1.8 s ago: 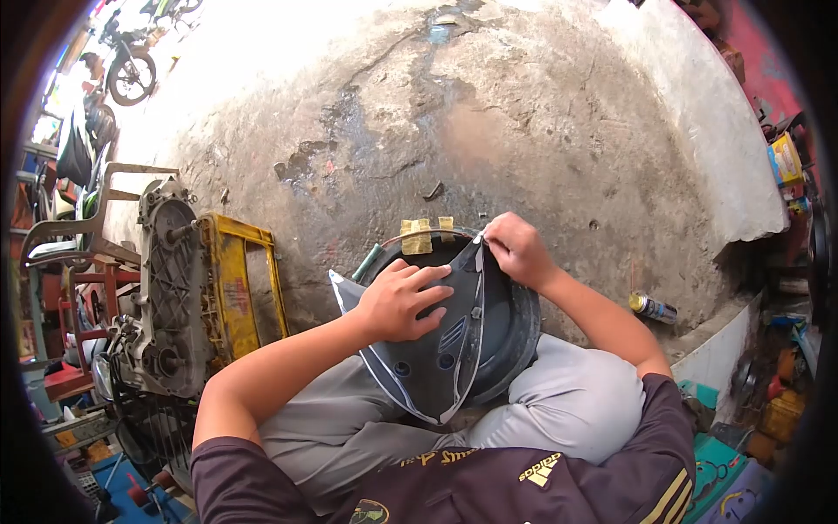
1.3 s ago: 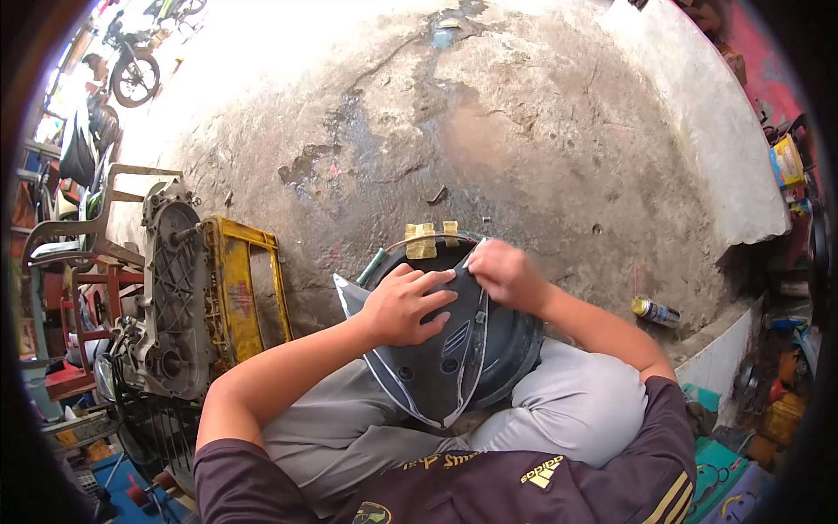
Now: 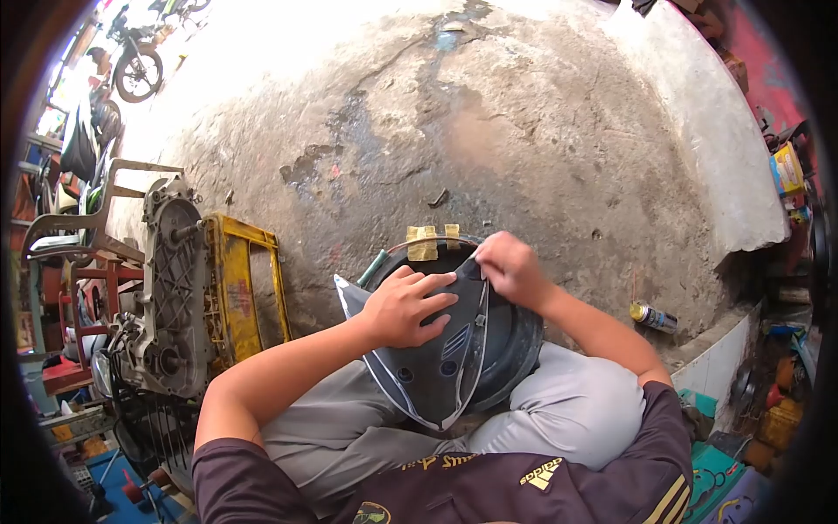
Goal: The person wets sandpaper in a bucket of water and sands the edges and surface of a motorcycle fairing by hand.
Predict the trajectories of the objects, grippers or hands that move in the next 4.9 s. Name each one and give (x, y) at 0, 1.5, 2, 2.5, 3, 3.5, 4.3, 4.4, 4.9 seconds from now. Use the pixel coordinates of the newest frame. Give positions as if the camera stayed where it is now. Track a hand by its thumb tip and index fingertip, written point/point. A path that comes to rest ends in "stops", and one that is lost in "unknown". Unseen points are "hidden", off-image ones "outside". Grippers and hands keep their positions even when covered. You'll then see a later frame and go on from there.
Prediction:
small piece of sandpaper: (477, 261) (474, 263) (486, 245) (475, 263) (470, 264) (487, 243) (478, 253) (478, 254) (486, 244)

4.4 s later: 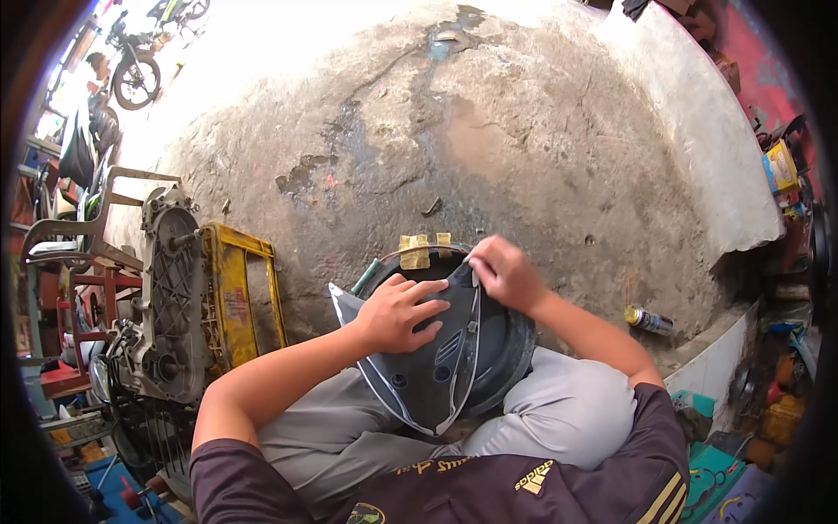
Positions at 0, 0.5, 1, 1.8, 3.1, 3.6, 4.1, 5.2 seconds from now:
small piece of sandpaper: (469, 261) (477, 251) (469, 261) (456, 278) (471, 260) (466, 272) (466, 268) (476, 251)

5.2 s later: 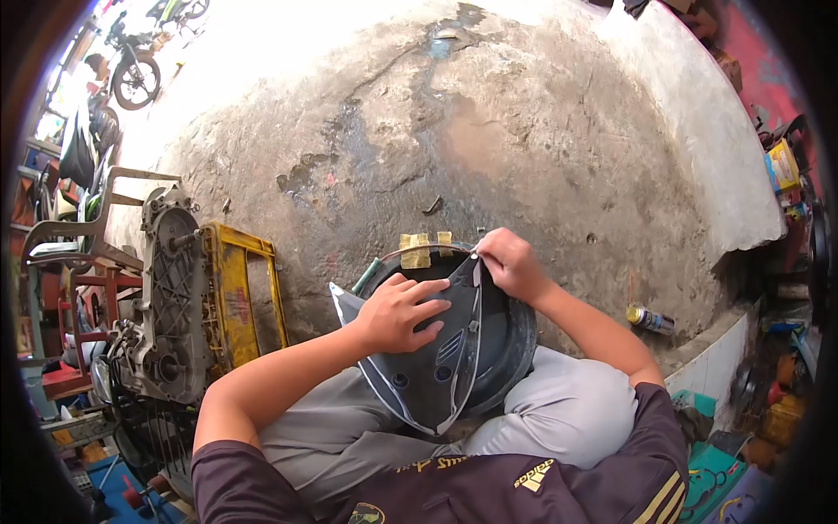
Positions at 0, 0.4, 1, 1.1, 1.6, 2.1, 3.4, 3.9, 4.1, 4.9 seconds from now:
small piece of sandpaper: (477, 250) (455, 278) (467, 269) (466, 273) (474, 261) (474, 260) (466, 267) (478, 254) (462, 273) (473, 255)

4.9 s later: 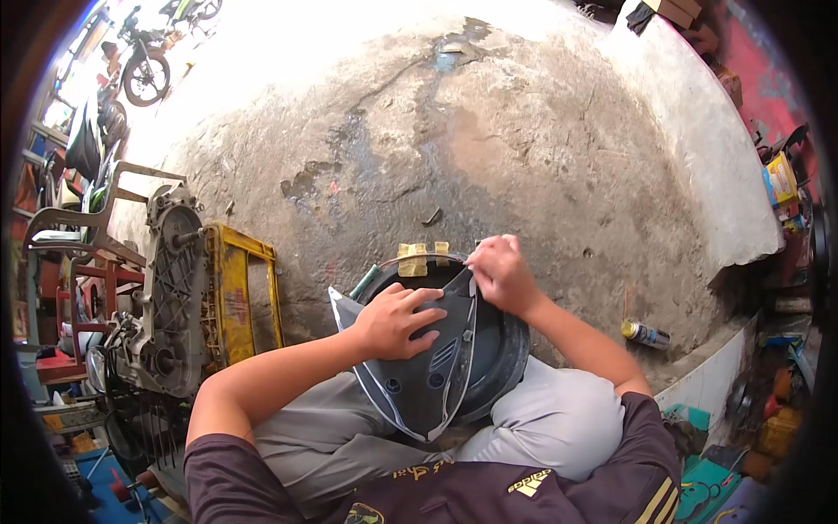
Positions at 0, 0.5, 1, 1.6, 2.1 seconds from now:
small piece of sandpaper: (469, 265) (464, 276) (453, 286) (458, 281) (476, 263)
right hand: (472, 274)/(470, 271) (474, 278)/(470, 273) (466, 290)/(461, 287) (472, 285)/(466, 277) (478, 278)/(476, 273)

